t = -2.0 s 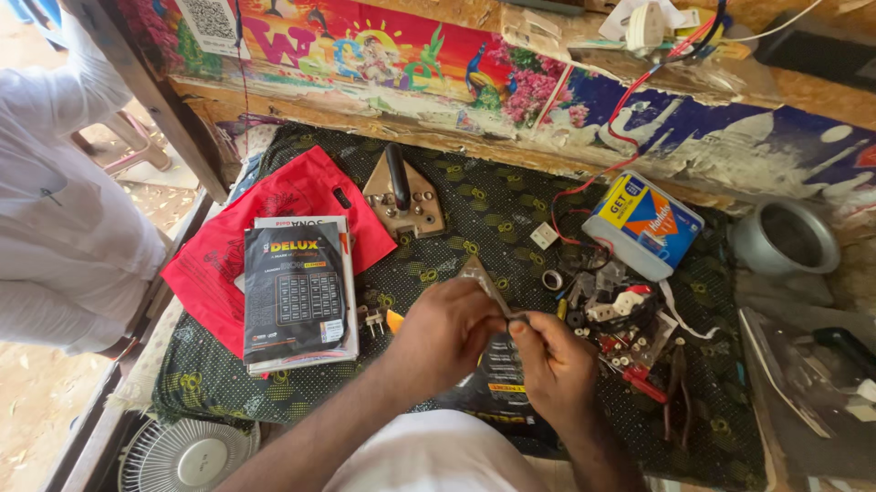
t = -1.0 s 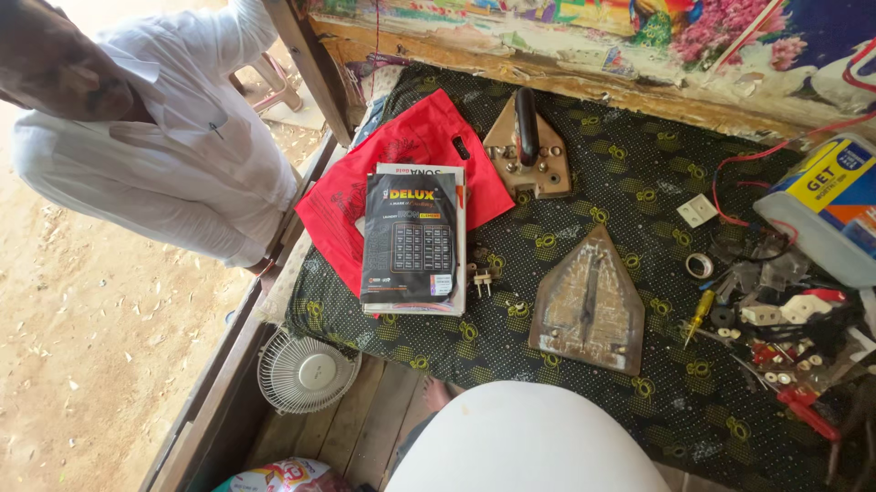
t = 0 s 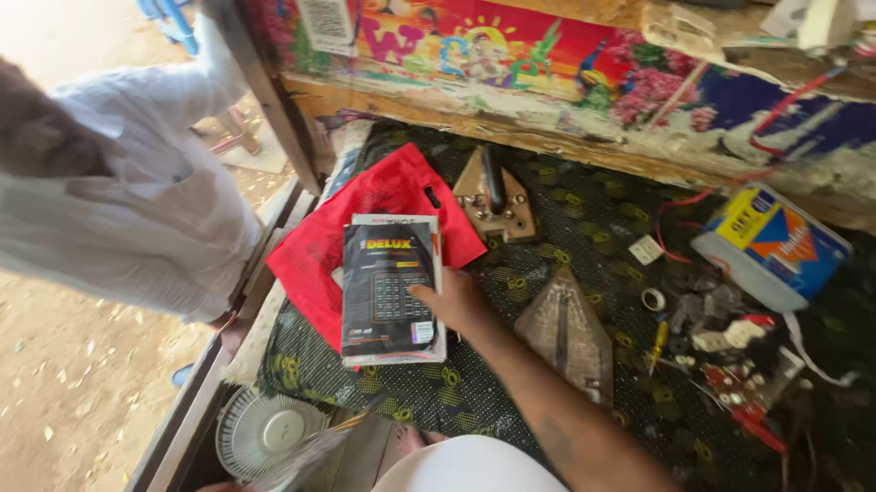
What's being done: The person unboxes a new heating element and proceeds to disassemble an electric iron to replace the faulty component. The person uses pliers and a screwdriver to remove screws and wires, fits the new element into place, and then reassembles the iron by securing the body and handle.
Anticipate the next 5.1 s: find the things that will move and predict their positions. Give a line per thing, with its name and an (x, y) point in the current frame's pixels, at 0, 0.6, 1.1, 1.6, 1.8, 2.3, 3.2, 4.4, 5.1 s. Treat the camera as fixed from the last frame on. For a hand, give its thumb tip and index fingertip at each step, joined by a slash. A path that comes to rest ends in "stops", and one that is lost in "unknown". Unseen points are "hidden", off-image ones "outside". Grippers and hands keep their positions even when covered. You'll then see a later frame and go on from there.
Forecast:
black Delux packet with printed table: (389, 288) (376, 289) (583, 269) (747, 221) stops
orange and black Delux element packet: (322, 448) hidden hidden (458, 360) (520, 351) (496, 361) (418, 319) (487, 333) (500, 341)
left hand: (291, 388)/(291, 373) (339, 349)/(345, 333) (388, 312)/(395, 295) (451, 312)/(465, 291) (482, 326)/(492, 304) (492, 298)/(498, 275) (348, 241)/(348, 235) (455, 281)/(457, 283) (465, 283)/(467, 287)
right hand: (411, 293)/(426, 279) (411, 272)/(420, 272) (597, 301)/(590, 284) (665, 249)/(647, 247) (561, 312)/(552, 274) (514, 281)/(515, 263) (649, 408)/(657, 408) (537, 348)/(530, 343) (541, 353)/(537, 345)

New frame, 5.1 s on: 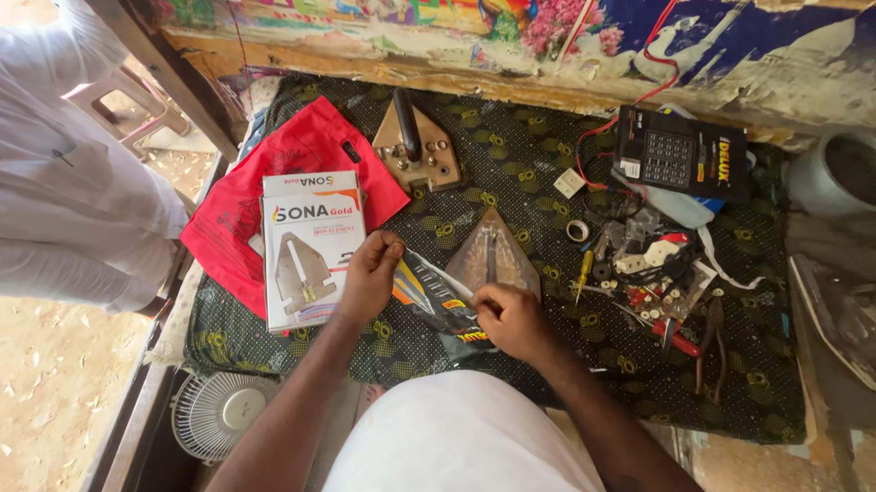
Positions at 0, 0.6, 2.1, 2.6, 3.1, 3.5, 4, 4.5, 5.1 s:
orange and black Delux element packet: (438, 301) (442, 304) (536, 228) (511, 224) (436, 164) (335, 171) (330, 129) stops
mica heating element with yellow terminals: hidden hidden (616, 244) (580, 276) (595, 294) (613, 307) (568, 288) (498, 289) (486, 283)
left hand: (399, 246)/(401, 250) (429, 242)/(426, 250) (468, 297)/(473, 282) (436, 259)/(433, 270) (401, 119)/(395, 131) (308, 169)/(305, 168) (459, 259)/(445, 247) (452, 281)/(460, 280) (479, 249)/(470, 236)
right hand: (479, 307)/(475, 301) (470, 301)/(476, 291) (599, 253)/(596, 251) (607, 259)/(605, 262) (643, 297)/(641, 295) (652, 319)/(649, 308) (581, 319)/(585, 305) (537, 344)/(524, 332) (510, 336)/(498, 339)

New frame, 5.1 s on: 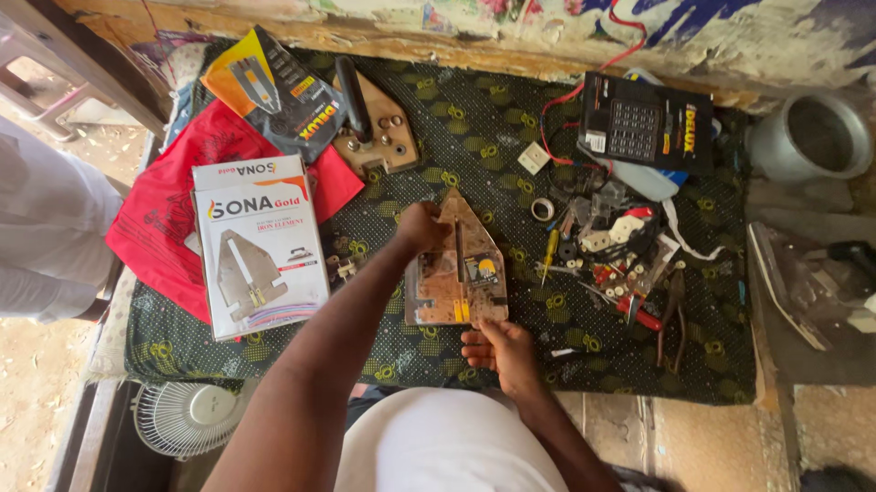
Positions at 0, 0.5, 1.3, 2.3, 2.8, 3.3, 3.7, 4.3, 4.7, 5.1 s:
mica heating element with yellow terminals: (458, 267) (452, 276) (458, 272) (453, 274) (447, 270) (433, 277) (433, 277) (433, 277) (433, 277) (435, 330)
brass iron top with black handle: (372, 120) (372, 120) (372, 120) (372, 120) (372, 120) (372, 120) (372, 120) (359, 125) (435, 183) (480, 261)
left hand: (449, 229)/(439, 214) (423, 326)/(425, 297) (445, 334)/(451, 312) (446, 341)/(454, 322) (452, 346)/(461, 324) (415, 357)/(410, 312) (343, 354)/(339, 328) (281, 336)/(273, 328) (347, 359)/(350, 348) (446, 382)/(465, 359)
right hand: (485, 322)/(473, 325) (512, 335)/(518, 315) (475, 331)/(462, 313) (471, 336)/(468, 328) (468, 336)/(472, 332) (470, 331)/(460, 280) (364, 66)/(368, 86) (330, 69)/(342, 96) (437, 119)/(433, 150) (503, 207)/(490, 230)

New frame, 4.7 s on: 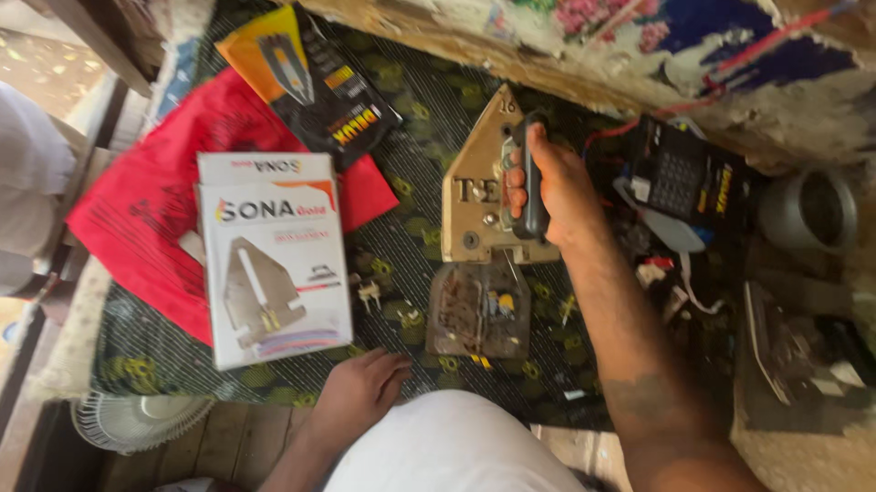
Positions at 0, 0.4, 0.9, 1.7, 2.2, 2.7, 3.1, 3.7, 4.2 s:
mica heating element with yellow terminals: (479, 312) (480, 340) hidden hidden hidden hidden hidden hidden hidden
brass iron top with black handle: (500, 189) (532, 273) (515, 285) (514, 286) stops
left hand: (401, 372)/(403, 360) (490, 393)/(509, 370) (498, 394)/(508, 370) (492, 396)/(502, 374) (494, 395)/(503, 372) (492, 396)/(501, 373) stops
right hand: (540, 131)/(520, 160) (590, 231)/(564, 250) (570, 250)/(549, 268) (564, 250)/(544, 268) (562, 248)/(539, 269) (560, 248)/(538, 268) (579, 251)/(540, 271) (580, 251)/(540, 272) (572, 249)/(535, 270)

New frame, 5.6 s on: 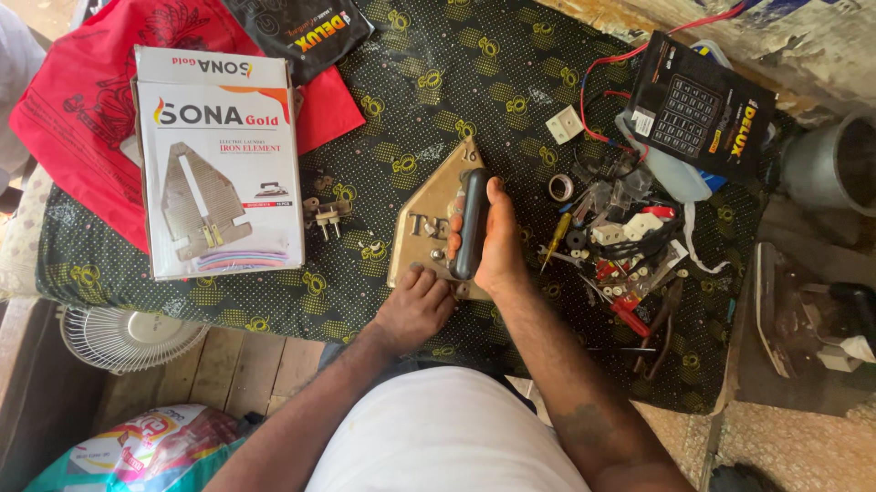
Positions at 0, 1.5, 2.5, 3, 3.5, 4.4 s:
left hand: (446, 306)/(450, 294) (413, 270)/(423, 237) (416, 268)/(411, 256) (409, 262)/(430, 220) (409, 279)/(408, 272) (416, 279)/(421, 262)
right hand: (503, 182)/(462, 204) (470, 172)/(466, 161) (454, 165)/(456, 164) (462, 179)/(457, 171) (460, 181)/(455, 172) (482, 289)/(481, 268)

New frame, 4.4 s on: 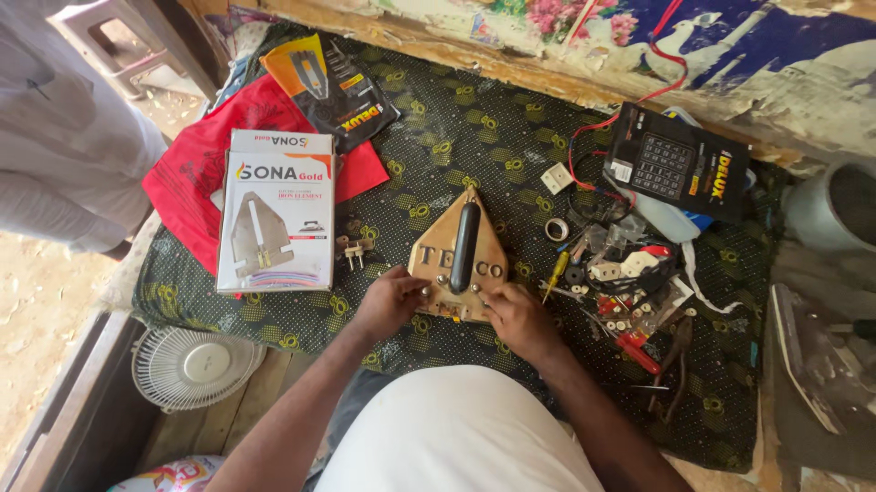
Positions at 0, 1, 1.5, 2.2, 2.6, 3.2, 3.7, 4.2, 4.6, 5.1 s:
left hand: (425, 298)/(430, 285) (423, 297)/(431, 281) (428, 298)/(425, 285) (426, 301)/(426, 289) (422, 296)/(432, 286) (420, 296)/(424, 285) (410, 308)/(431, 291) (413, 299)/(433, 290) (419, 311)/(428, 293) (420, 308)/(450, 291)
right hand: (484, 313)/(483, 293) (485, 307)/(486, 295) (480, 316)/(499, 300) (480, 313)/(484, 301) (478, 309)/(492, 302) (477, 303)/(478, 297) (486, 309)/(479, 302) (472, 309)/(491, 299) (472, 307)/(476, 298) (476, 304)/(481, 294)

